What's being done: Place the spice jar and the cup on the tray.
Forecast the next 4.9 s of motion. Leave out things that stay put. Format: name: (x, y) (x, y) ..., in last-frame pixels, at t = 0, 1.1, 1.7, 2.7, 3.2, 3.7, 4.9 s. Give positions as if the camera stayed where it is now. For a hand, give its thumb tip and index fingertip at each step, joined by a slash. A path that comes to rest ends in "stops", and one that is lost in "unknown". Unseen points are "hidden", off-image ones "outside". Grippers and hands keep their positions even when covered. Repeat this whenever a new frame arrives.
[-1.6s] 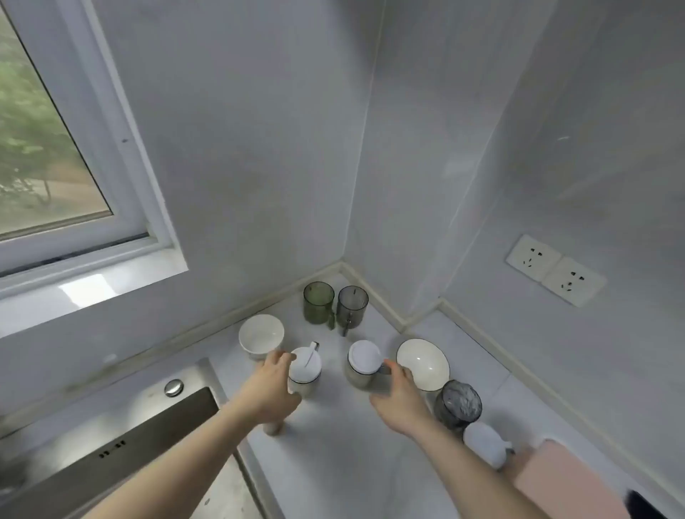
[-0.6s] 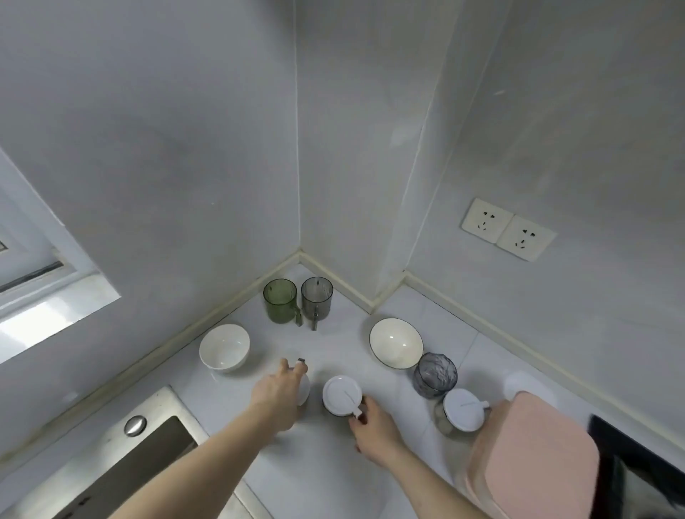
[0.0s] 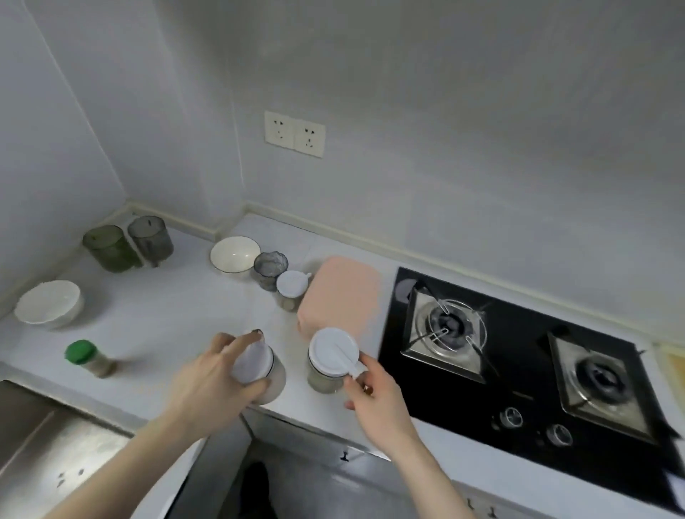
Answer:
glass spice jar with white lid: (255, 367) outside outside outside outside stops
glass spice jar with white lid: (332, 360) outside outside outside outside outside outside
left hand: (266, 383)/(263, 334) outside outside outside outside outside outside
right hand: (344, 376)/(343, 351) outside outside outside outside outside outside

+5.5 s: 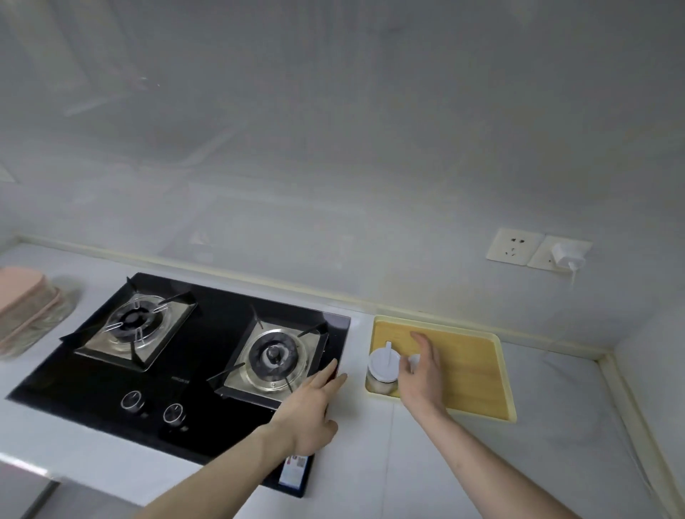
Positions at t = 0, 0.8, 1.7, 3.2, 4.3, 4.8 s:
left hand: (330, 418)/(345, 366) outside outside outside outside outside
right hand: (406, 358)/(413, 335) outside outside outside outside outside

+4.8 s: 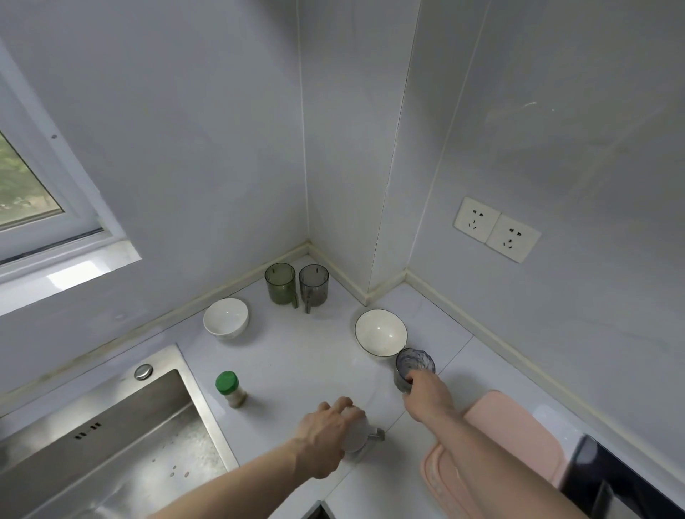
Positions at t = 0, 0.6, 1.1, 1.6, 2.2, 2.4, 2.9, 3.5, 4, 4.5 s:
glass spice jar with white lid: (355, 433) (341, 437) (310, 449) (298, 481) outside outside hidden hidden hidden hidden
dark textured glass cup: (413, 367) (388, 419) (373, 434) (366, 488) outside outside hidden hidden hidden hidden
left hand: (336, 451)/(359, 414) (339, 463)/(333, 421) (317, 469)/(305, 432) (306, 502)/(298, 450) outside outside unknown
right hand: (409, 391)/(405, 383) (388, 438)/(391, 422) (376, 457)/(375, 418) outside/(367, 465) outside outside unknown

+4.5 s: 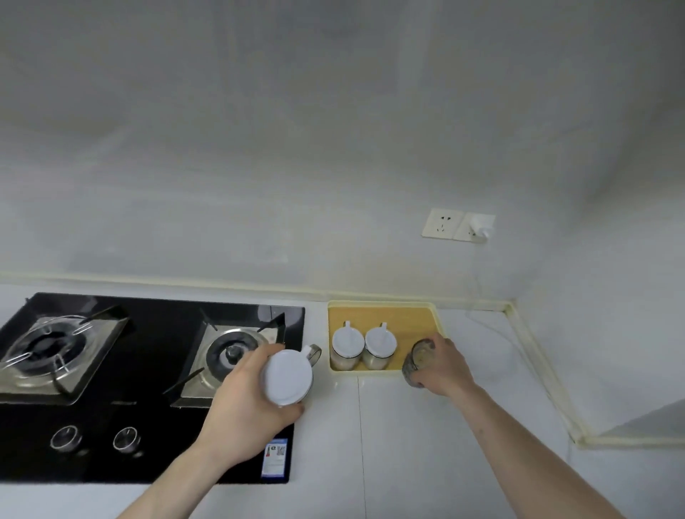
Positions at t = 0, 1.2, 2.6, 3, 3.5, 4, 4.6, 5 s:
glass spice jar with white lid: (288, 378) (358, 341) (462, 315) (448, 328) (449, 337) (452, 337) hidden hidden
dark textured glass cup: (420, 362) (409, 343) (411, 343) (411, 343) (411, 343) (411, 343) hidden hidden
left hand: (308, 407)/(287, 349) (363, 377)/(335, 332) (365, 374)/(365, 335) (358, 382)/(358, 344) (358, 388)/(358, 352) (280, 438)/(275, 394) outside unknown
right hand: (409, 377)/(422, 344) (413, 350)/(417, 309) (464, 332)/(470, 339) (445, 350)/(440, 348) (447, 363)/(444, 366) (356, 389)/(352, 371) outside outside

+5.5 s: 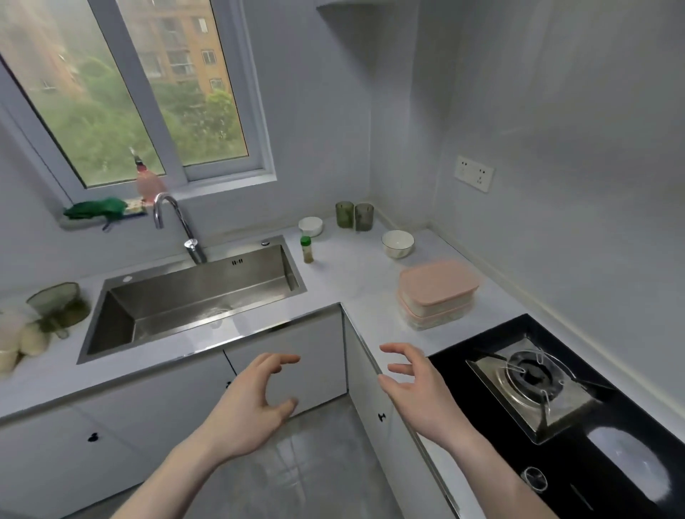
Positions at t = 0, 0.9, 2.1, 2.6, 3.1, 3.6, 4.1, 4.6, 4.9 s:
cream bowl with dark rim: (398, 243) (398, 243) (397, 239) (396, 244) (371, 255) (371, 262) (364, 272) (361, 275) (355, 277)
left hand: (295, 399)/(299, 361) (276, 256)/(281, 241) (304, 243)/(306, 234) (303, 247)/(307, 231) (303, 243)/(309, 234) (304, 246)/(307, 243) (305, 246)/(307, 241) (306, 248)/(308, 242) (310, 243)/(313, 238)
right hand: (383, 373)/(381, 348) (339, 253)/(338, 240) (375, 244)/(384, 239) (378, 248)/(380, 248) (364, 258)/(361, 262) (372, 261)/(385, 252) (369, 267)/(371, 264) (363, 278)/(363, 277) (357, 278)/(359, 278)

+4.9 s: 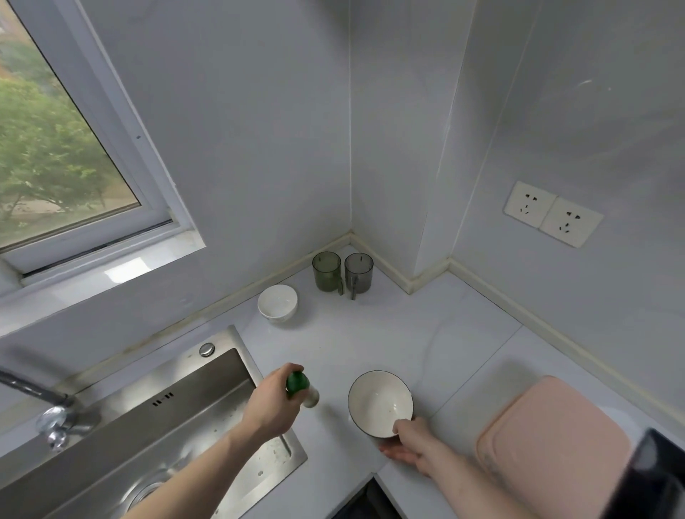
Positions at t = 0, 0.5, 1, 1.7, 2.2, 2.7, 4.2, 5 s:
small green-capped spice bottle: (302, 388) (322, 400) (392, 483) hidden hidden hidden hidden hidden
cream bowl with dark rim: (380, 405) (390, 419) outside hidden hidden hidden hidden hidden
left hand: (302, 389)/(302, 370) (327, 403)/(325, 375) (402, 511)/(409, 477) unknown
right hand: (399, 436)/(397, 426) (406, 453)/(403, 442) outside unknown

